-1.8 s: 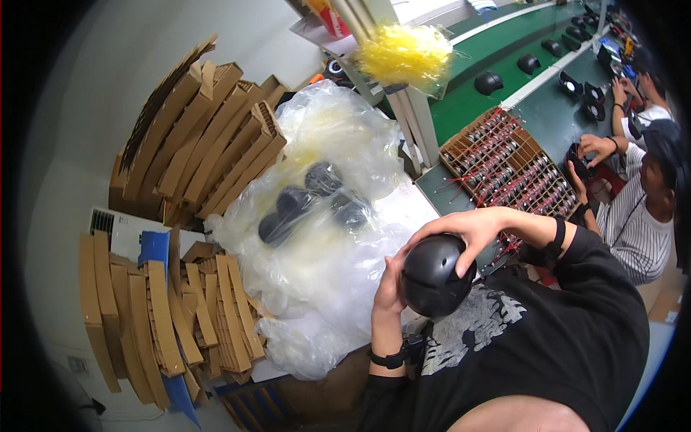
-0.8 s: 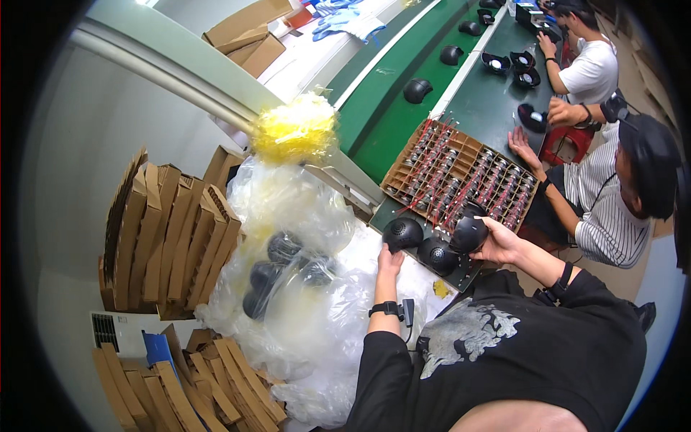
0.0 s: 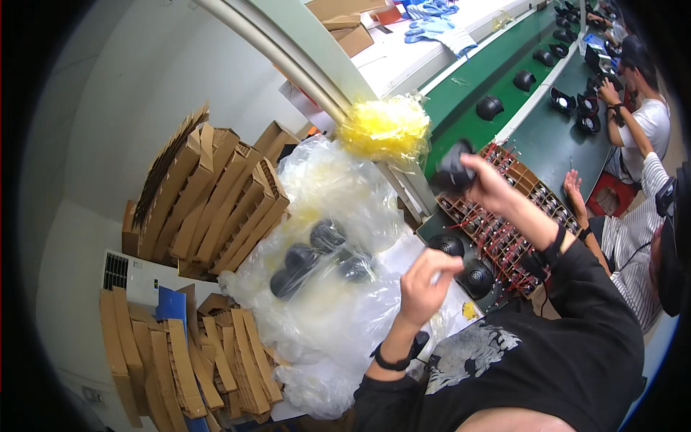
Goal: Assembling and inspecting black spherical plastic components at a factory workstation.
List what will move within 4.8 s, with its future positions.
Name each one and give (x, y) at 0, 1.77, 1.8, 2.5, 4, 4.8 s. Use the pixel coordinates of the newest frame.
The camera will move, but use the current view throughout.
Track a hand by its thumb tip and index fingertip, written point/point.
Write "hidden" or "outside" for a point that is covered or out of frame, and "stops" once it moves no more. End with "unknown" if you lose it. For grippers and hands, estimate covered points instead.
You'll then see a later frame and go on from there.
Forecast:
black plastic half shell: (453, 170) (487, 111) stops
black plastic half shell with grille: (354, 265) (352, 264) (354, 262) (409, 351) (384, 306) (386, 345)
black plastic half shell: (356, 262) (354, 262) (356, 260) (409, 346) (393, 302) (400, 347)
left hand: (457, 265)/(455, 261) (375, 273)/(360, 259) (376, 271)/(360, 258) (392, 345)/(394, 343) (373, 310)/(359, 304) (398, 360)/(369, 340)
right hand: (470, 151)/(458, 156) (450, 304)/(446, 299) (452, 304)/(449, 299) (416, 319)/(413, 310) (422, 380)/(428, 370) (443, 188)/(436, 163)

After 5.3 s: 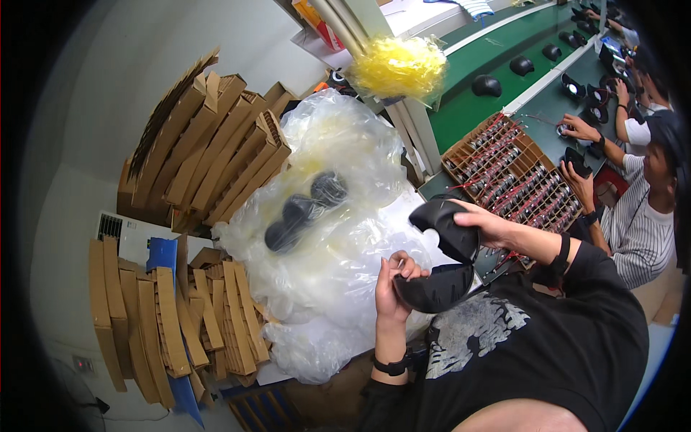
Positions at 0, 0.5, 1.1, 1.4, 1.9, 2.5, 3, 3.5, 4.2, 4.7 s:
black plastic half shell with grille: (433, 289) (453, 255) (473, 229) (470, 229) stops
black plastic half shell: (446, 225) (521, 215) (530, 189) (509, 190) (504, 102) (465, 100) stops
black plastic half shell with grille: (328, 189) (328, 189) (328, 189) (328, 189) (328, 189) (328, 189) (328, 189) (328, 189) (328, 189) (341, 202)
black plastic half shell: (330, 188) (330, 188) (330, 188) (330, 188) (330, 188) (330, 188) (330, 188) (330, 188) (330, 188) (343, 201)
clear plastic bag: (318, 254) (318, 254) (318, 254) (318, 254) (318, 254) (318, 254) (318, 254) (317, 258) (298, 253) (296, 245)
left hand: (383, 259)/(407, 255) (430, 222)/(429, 237) (466, 213)/(470, 220) (485, 225)/(478, 211) (441, 172)/(422, 164) (418, 102)/(333, 93) (412, 262)/(408, 255) (385, 279)/(373, 270) (354, 220)/(339, 209) (362, 223)/(356, 214)
right hand: (457, 223)/(434, 213) (516, 216)/(508, 205) (527, 191)/(507, 194) (507, 193)/(492, 200) (512, 95)/(500, 100) (472, 96)/(471, 105) (470, 127)/(466, 132) (406, 279)/(380, 253) (394, 268)/(389, 268) (388, 293)/(383, 295)

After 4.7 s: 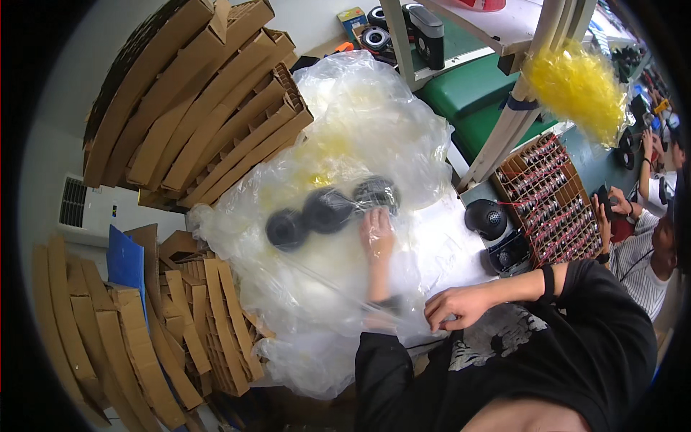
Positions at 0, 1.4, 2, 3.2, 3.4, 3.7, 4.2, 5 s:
black plastic half shell with grille: (376, 197) (392, 314) (433, 379) (501, 307) (488, 282) (491, 300) (521, 354) (480, 227)
black plastic half shell: (378, 194) (394, 310) (456, 391) (545, 317) (526, 289) (536, 309) (615, 366) (597, 277)
left hand: (390, 221)/(384, 210) (401, 323)/(389, 323) (408, 396)/(393, 369) (483, 304)/(465, 284) (477, 275)/(464, 259) (480, 299)/(460, 276) (509, 335)/(499, 294) (458, 220)/(474, 211)
right hand: (445, 328)/(439, 330) (406, 167)/(407, 169) (467, 327)/(425, 302) (517, 284)/(525, 285) (518, 372)/(524, 367) (617, 153)/(621, 167) (555, 356)/(538, 310) (580, 260)/(561, 259)

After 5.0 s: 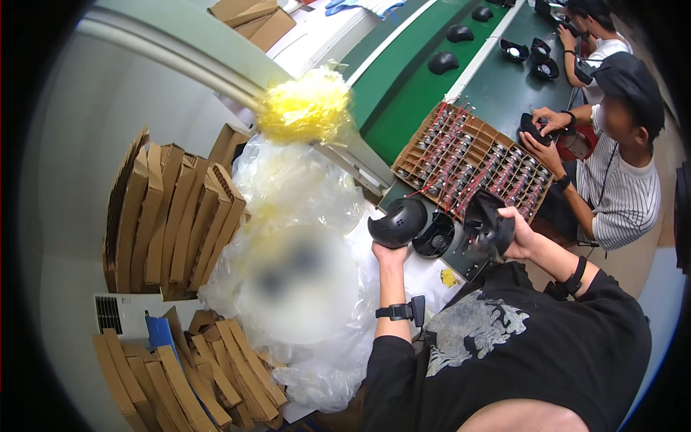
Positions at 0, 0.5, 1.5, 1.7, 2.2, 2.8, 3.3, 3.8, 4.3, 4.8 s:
black plastic half shell with grille: (397, 224) (422, 213) (425, 208) (425, 208) (425, 208) (425, 208) (425, 208) hidden hidden hidden
black plastic half shell: (487, 225) (474, 206) (402, 99) (404, 102) (431, 96) (414, 90) stops
black plastic sphere: (306, 260) (306, 260) (306, 260) (306, 260) (306, 260) (306, 260) (306, 260) (308, 253) (315, 270) (368, 357)
left hand: (376, 227)/(386, 213) (405, 218)/(401, 213) (314, 131)/(267, 130) (316, 128)/(253, 121) (373, 150)/(254, 121) (415, 326)/(407, 316) (378, 312)/(369, 309) (325, 253)/(312, 247) (344, 268)/(327, 265) (367, 352)/(364, 348)
right hand: (496, 210)/(475, 219) (485, 190)/(469, 201) (410, 86)/(405, 96) (411, 89)/(408, 98) (421, 95)/(426, 103) (407, 272)/(386, 262) (368, 313)/(355, 314) (353, 307)/(342, 299) (331, 229)/(331, 215) (324, 242)/(320, 234)

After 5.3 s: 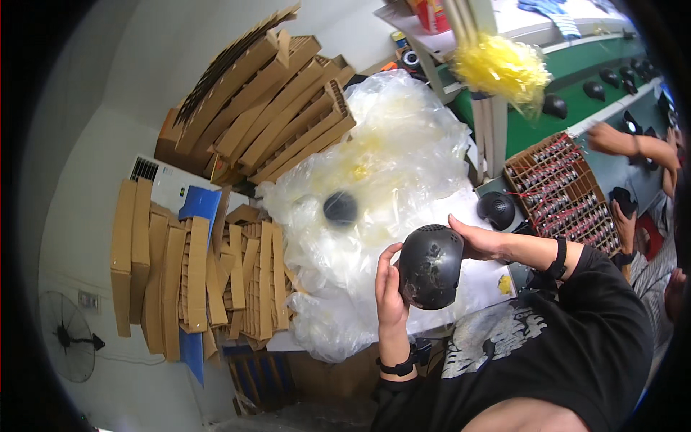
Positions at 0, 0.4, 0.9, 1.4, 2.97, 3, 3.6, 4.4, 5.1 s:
black plastic sphere: (431, 267) (462, 250) (459, 246) (470, 221) (474, 241) (475, 241) (478, 237) (453, 247) (500, 313)
left hand: (391, 264)/(398, 244) (440, 255)/(428, 232) (463, 276)/(430, 253) (457, 218)/(442, 203) (454, 260)/(429, 228) (454, 260)/(429, 229) (460, 261)/(429, 229) (475, 269)/(433, 262) (452, 276)/(463, 251)
right hand: (448, 215)/(422, 236) (492, 225)/(492, 226) (490, 235)/(497, 241) (483, 314)/(488, 308) (521, 193)/(519, 195) (516, 214)/(514, 212) (496, 268)/(502, 256) (491, 253)/(489, 248) (527, 339)/(477, 277)

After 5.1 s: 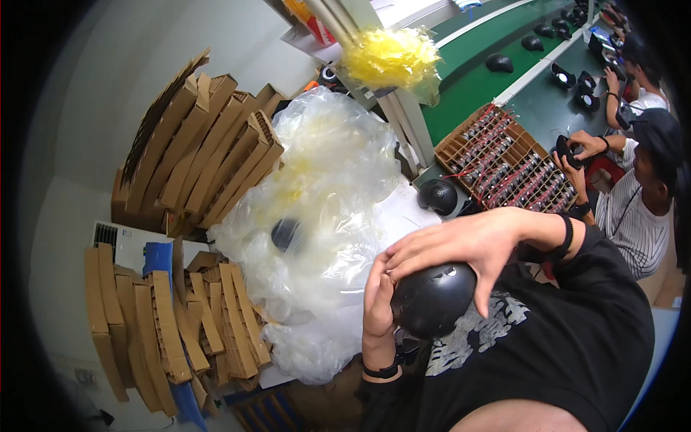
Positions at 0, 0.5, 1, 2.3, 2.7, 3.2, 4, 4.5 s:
black plastic sphere: (434, 295) (449, 305) (458, 303) (463, 300) (466, 298) (462, 296) (459, 294) (454, 295)
strip of clear yellowish tape: hidden hidden hidden (441, 274) (461, 255) (462, 143) (434, 46) hidden
left hand: (383, 271)/(395, 244) (406, 278)/(429, 265) (414, 280)/(433, 269) (428, 266)/(451, 256) (435, 266)/(455, 261) (431, 268)/(452, 266) (427, 266)/(448, 264) (416, 263)/(439, 252)
right hand: (482, 314)/(400, 266) (487, 303)/(427, 267) (498, 305)/(442, 263) (454, 275)/(462, 278) (467, 246)/(464, 260) (467, 140)/(451, 144) (424, 50)/(429, 37) (485, 295)/(432, 237)

